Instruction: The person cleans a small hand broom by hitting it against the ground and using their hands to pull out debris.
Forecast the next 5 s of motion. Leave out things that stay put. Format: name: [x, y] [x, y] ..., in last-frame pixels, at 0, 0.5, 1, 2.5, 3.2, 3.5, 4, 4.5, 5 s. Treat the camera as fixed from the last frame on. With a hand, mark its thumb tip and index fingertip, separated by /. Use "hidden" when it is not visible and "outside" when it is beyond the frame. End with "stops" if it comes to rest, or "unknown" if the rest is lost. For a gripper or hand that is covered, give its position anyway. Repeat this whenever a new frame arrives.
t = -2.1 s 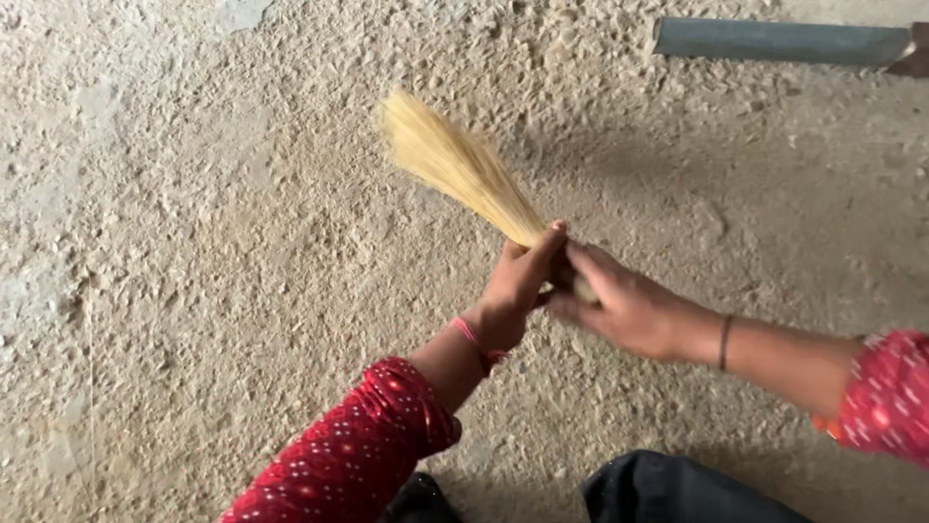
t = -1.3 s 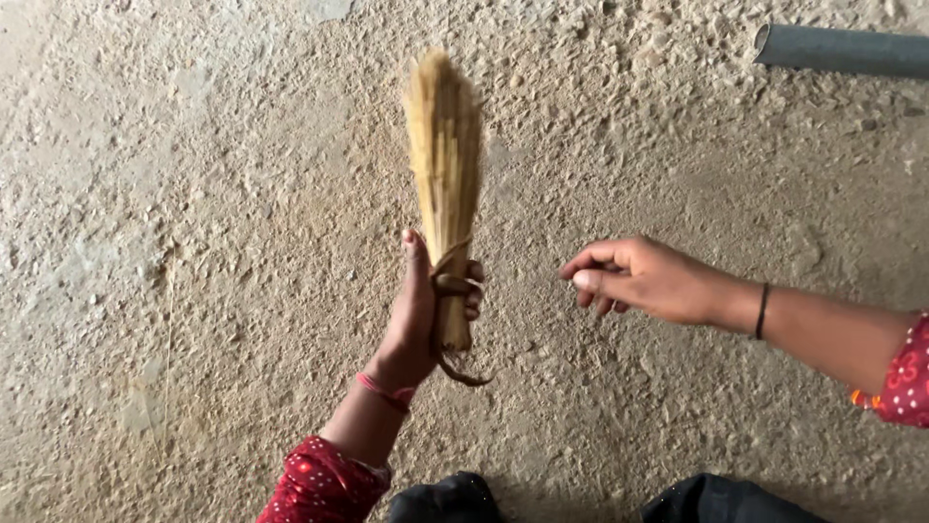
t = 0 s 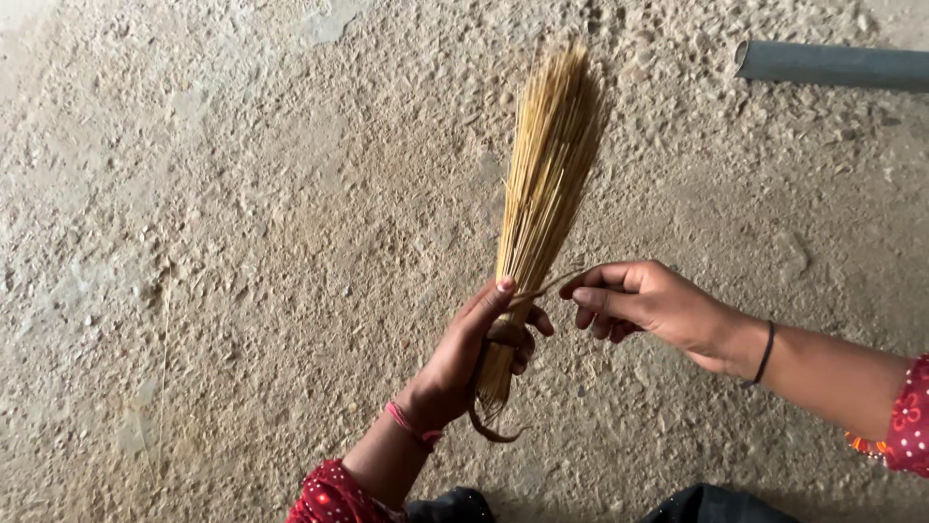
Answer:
small straw hand broom: [537, 225] [556, 231] [563, 235] [505, 356] [524, 312] [612, 182] outside outside outside
left hand: [506, 279]/[538, 284] [518, 285]/[550, 291] [526, 293]/[555, 296] [438, 384]/[439, 367] [492, 373]/[478, 325] [650, 291]/[626, 256] [723, 301]/[700, 267] [722, 301]/[706, 284] [748, 326]/[746, 318]
right hand: [583, 297]/[570, 304] [587, 297]/[576, 304] [588, 298]/[578, 306] [613, 311]/[598, 322] [603, 335]/[592, 349] [661, 307]/[645, 302] outside outside outside

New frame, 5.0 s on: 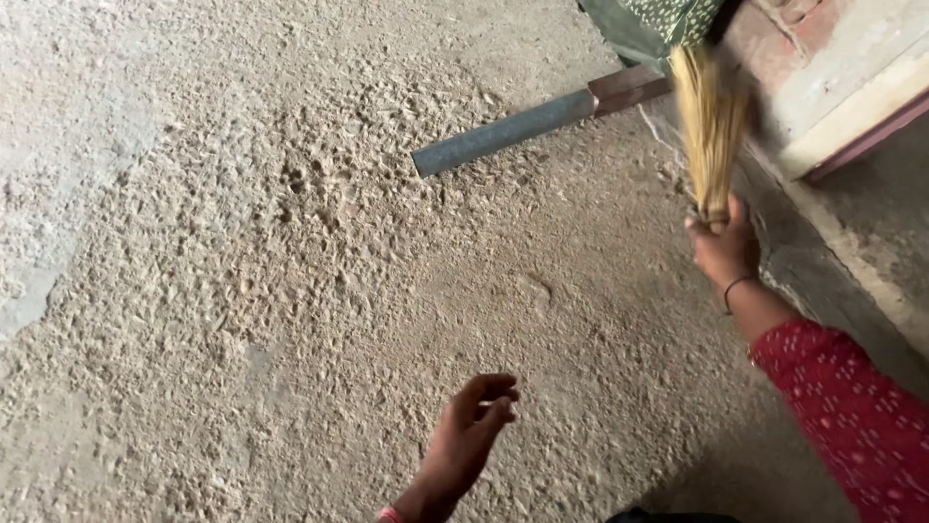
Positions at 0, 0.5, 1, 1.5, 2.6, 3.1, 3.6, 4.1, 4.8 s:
small straw hand broom: [711, 153] [678, 173] [419, 325] outside [275, 521] outside outside outside outside
left hand: [514, 400]/[519, 384] [497, 402]/[507, 388] [422, 389]/[442, 396] outside outside outside outside outside outside
right hand: [668, 228]/[695, 200] [629, 241]/[643, 208] [443, 459]/[433, 393] [405, 392]/[393, 363] [375, 439]/[368, 411] [359, 493]/[363, 459] [358, 513]/[346, 460] outside/[270, 507] outside

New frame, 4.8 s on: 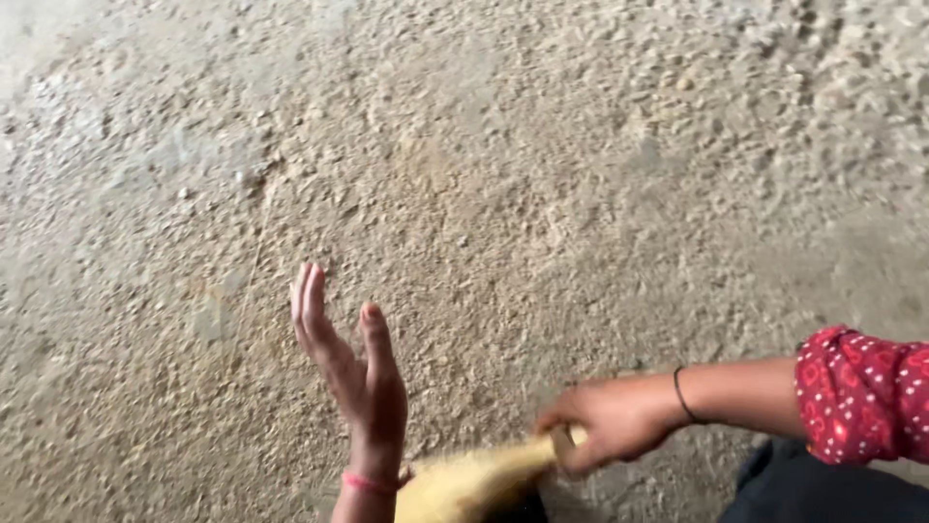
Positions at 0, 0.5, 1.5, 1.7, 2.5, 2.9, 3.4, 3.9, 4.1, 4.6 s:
small straw hand broom: [486, 475] [398, 455] [653, 125] [482, 237] [519, 203] [670, 160] [837, 79] outside [863, 147] [865, 190]
left hand: [376, 300]/[318, 265] [321, 321]/[281, 297] [349, 330]/[350, 307] [370, 323]/[374, 302] [415, 307]/[423, 293] [397, 305]/[403, 288] [509, 255]/[511, 232] [654, 263]/[663, 242] [766, 240]/[781, 225] [793, 257]/[788, 242]
right hand: [551, 423]/[542, 418] [458, 406]/[486, 421] [601, 184]/[615, 161] [503, 296]/[503, 281] [575, 269]/[574, 223] [653, 195]/[666, 183] [811, 145]/[824, 106] [889, 226]/[903, 209] [901, 240]/[910, 215] [902, 262]/[890, 248]

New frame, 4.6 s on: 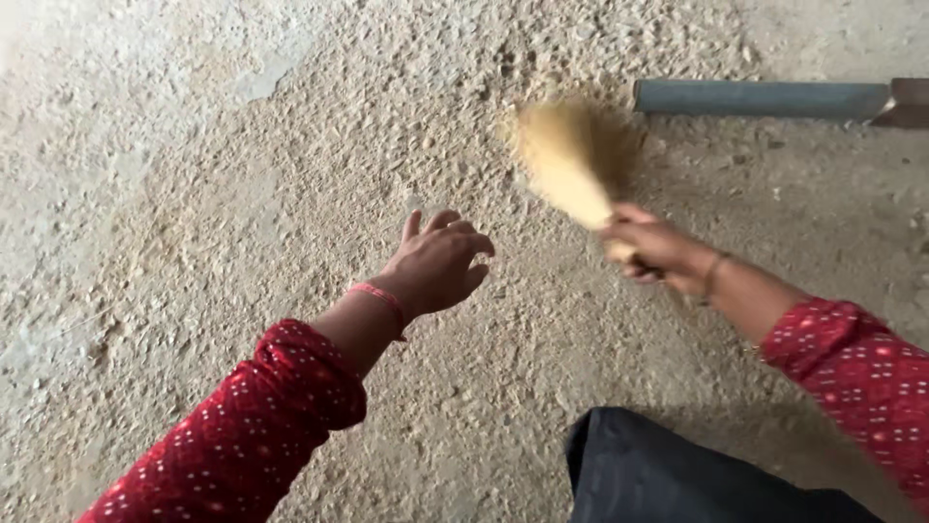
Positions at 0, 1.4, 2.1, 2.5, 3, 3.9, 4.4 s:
small straw hand broom: [578, 182] [419, 160] [278, 156] [272, 222] [334, 284] [302, 235] [241, 173]
left hand: [487, 271]/[491, 257] [496, 196]/[509, 219] [312, 213]/[309, 203] [263, 261]/[271, 271] [283, 327]/[301, 327] [285, 300]/[284, 271] [275, 239]/[274, 249]
right hand: [621, 230]/[621, 218] [505, 231]/[502, 192] [491, 142]/[487, 138] [456, 157]/[454, 157] [435, 190]/[440, 191] [428, 220]/[432, 211] [434, 159]/[444, 161]

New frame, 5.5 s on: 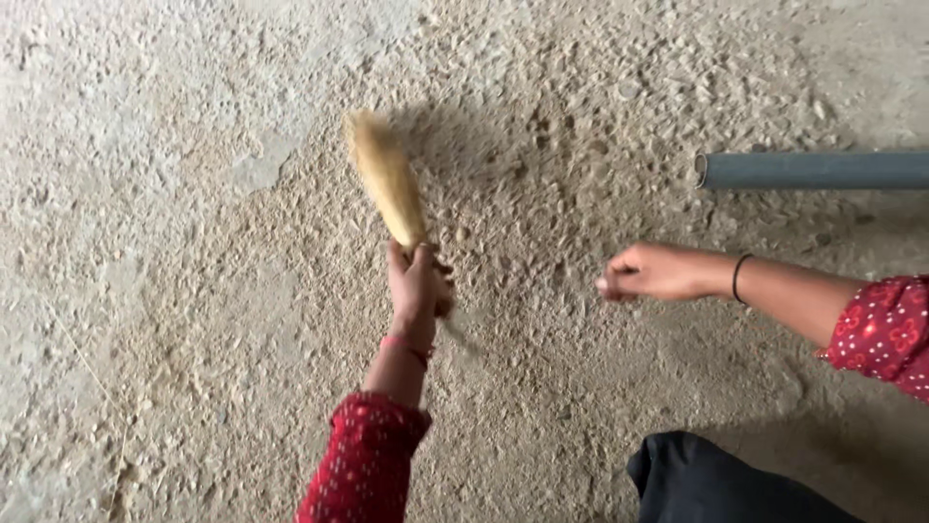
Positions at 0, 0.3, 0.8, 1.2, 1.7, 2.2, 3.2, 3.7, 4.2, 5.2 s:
small straw hand broom: [395, 200] [519, 152] [553, 134] outside outside [707, 20] [738, 81] outside [545, 62] [402, 233]
left hand: [436, 243]/[426, 224] [535, 219]/[552, 208] [520, 216]/[532, 203] [498, 188]/[508, 171] [429, 183]/[443, 165] [436, 167]/[444, 147] [438, 204]/[447, 185] [422, 230]/[439, 212] [475, 216]/[488, 195] [402, 286]/[413, 281]
right hand: [595, 285]/[606, 300] [580, 224]/[593, 254] [638, 174]/[630, 189] [906, 127]/[924, 111] outside [783, 70]/[780, 46] [742, 142]/[746, 147] [913, 63]/outside [649, 63]/[629, 47] [554, 256]/[544, 249]

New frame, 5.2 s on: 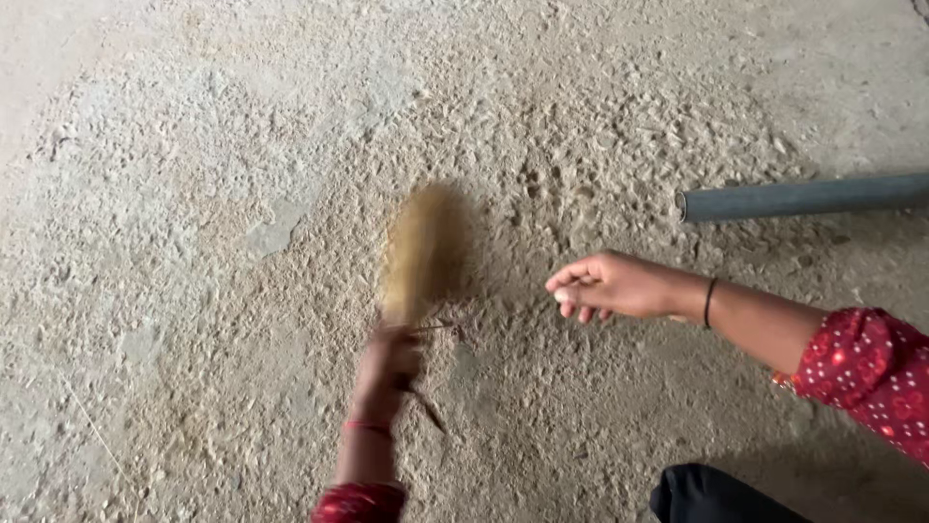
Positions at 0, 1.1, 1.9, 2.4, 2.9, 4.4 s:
small straw hand broom: [414, 283] [416, 355] [481, 455] [465, 471] [325, 406] [499, 432]
left hand: [416, 334]/[426, 329] [390, 447]/[394, 412] [402, 503]/[401, 474] outside/[399, 511] [323, 505]/[321, 470] [366, 419]/[337, 380]
right hand: [561, 294]/[551, 290] [442, 336]/[442, 328] [471, 358]/[473, 348] [481, 362]/[482, 349] [484, 367]/[484, 354] [568, 409]/[558, 387]

